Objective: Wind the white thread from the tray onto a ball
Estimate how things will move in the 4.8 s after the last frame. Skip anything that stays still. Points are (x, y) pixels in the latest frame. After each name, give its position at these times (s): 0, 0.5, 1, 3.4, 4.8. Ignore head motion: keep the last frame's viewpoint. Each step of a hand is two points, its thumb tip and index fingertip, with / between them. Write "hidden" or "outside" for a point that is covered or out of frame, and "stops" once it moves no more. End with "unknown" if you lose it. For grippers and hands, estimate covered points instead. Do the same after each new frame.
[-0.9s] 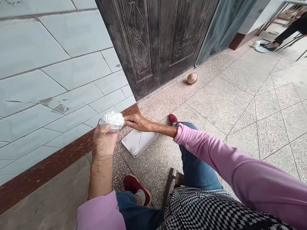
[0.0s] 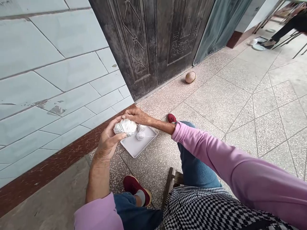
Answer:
large white thread ball: (125, 127) (109, 121) (126, 128) (113, 128) (112, 125)
left hand: (128, 131)/(123, 117) (110, 124)/(104, 118) (129, 130)/(125, 121) (119, 123)/(115, 125) (119, 126)/(107, 121)
right hand: (115, 116)/(128, 118) (117, 130)/(123, 133) (120, 116)/(126, 120) (116, 135)/(125, 136) (118, 129)/(123, 132)

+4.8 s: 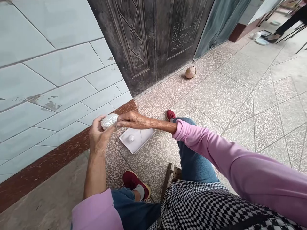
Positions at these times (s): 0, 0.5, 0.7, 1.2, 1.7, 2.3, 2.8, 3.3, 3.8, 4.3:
large white thread ball: (110, 121) (119, 120) (115, 119) (114, 117) (124, 122) (120, 121) (109, 120) (113, 124) (120, 121) (106, 121)
left hand: (117, 122)/(106, 117) (115, 121)/(114, 116) (109, 121)/(107, 119) (113, 121)/(107, 112) (125, 120)/(123, 119) (123, 122)/(120, 116) (112, 119)/(109, 119) (122, 123)/(113, 120) (121, 123)/(119, 116) (110, 121)/(99, 119)
right hand: (117, 126)/(122, 128) (117, 111)/(119, 114) unknown

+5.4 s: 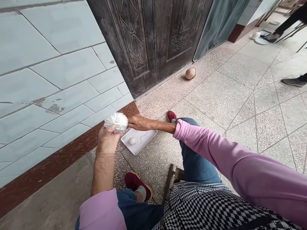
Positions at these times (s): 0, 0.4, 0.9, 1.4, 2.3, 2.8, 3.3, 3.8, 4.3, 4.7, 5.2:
large white thread ball: (116, 122) (113, 122) (128, 124) (109, 121) (120, 122) (109, 123) (121, 126) (130, 127) (107, 120) (110, 123) (130, 125)
left hand: (118, 123)/(113, 117) (119, 124)/(108, 120) (127, 125)/(124, 117) (112, 121)/(105, 120) (121, 125)/(116, 117) (115, 122)/(101, 120) (130, 127)/(118, 122) (129, 127)/(128, 120) (110, 122)/(105, 118) (117, 122)/(102, 119) (131, 122)/(129, 121)
right hand: (123, 126)/(129, 129) (120, 127)/(126, 130) (124, 114)/(129, 116) (123, 129)/(129, 130) unknown

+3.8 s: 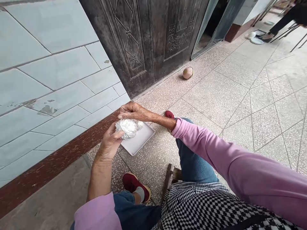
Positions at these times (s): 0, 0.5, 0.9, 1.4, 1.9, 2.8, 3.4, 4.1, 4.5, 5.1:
large white thread ball: (126, 128) (103, 122) (106, 124) (127, 127) (112, 123) (123, 127) (109, 121) (96, 123) (115, 125) (110, 123)
left hand: (125, 129)/(125, 121) (105, 124)/(101, 119) (114, 124)/(98, 120) (127, 123)/(126, 122) (114, 125)/(105, 119) (125, 132)/(117, 120) (114, 124)/(100, 118) (103, 123)/(92, 121) (122, 127)/(111, 121) (112, 124)/(107, 120)
right hand: (114, 119)/(124, 118) (116, 127)/(123, 128) (114, 133)/(120, 135) (119, 112)/(125, 117) (119, 123)/(122, 126) (120, 115)/(126, 118) (118, 127)/(111, 124) (115, 128)/(117, 131) (118, 117)/(121, 122) (119, 126)/(125, 129)

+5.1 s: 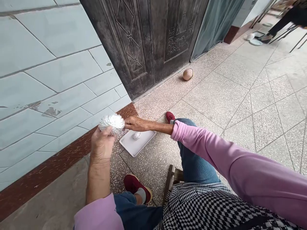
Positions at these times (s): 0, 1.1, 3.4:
large white thread ball: (112, 124) (120, 126) hidden
left hand: (114, 125)/(109, 121) (121, 128)/(118, 121) unknown
right hand: (121, 127)/(127, 129) (116, 117)/(126, 120) (101, 122)/(114, 120)

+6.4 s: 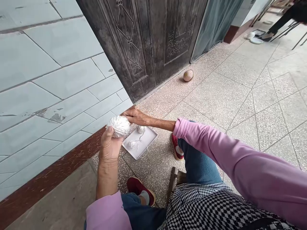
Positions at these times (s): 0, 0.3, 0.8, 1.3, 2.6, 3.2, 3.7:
large white thread ball: (118, 126) (109, 126) (125, 127) (124, 128) (128, 127) (126, 127) (112, 126)
left hand: (114, 124)/(117, 119) (111, 124)/(105, 122) (125, 126)/(124, 120) (122, 129)/(122, 118) (128, 125)/(126, 121) (125, 127)/(123, 121) (112, 125)/(107, 127)
right hand: (122, 118)/(126, 121) (123, 133)/(127, 135) (120, 116)/(128, 119) (120, 116)/(126, 120) (124, 114)/(129, 117) (123, 116)/(126, 120) (123, 127)/(125, 131)

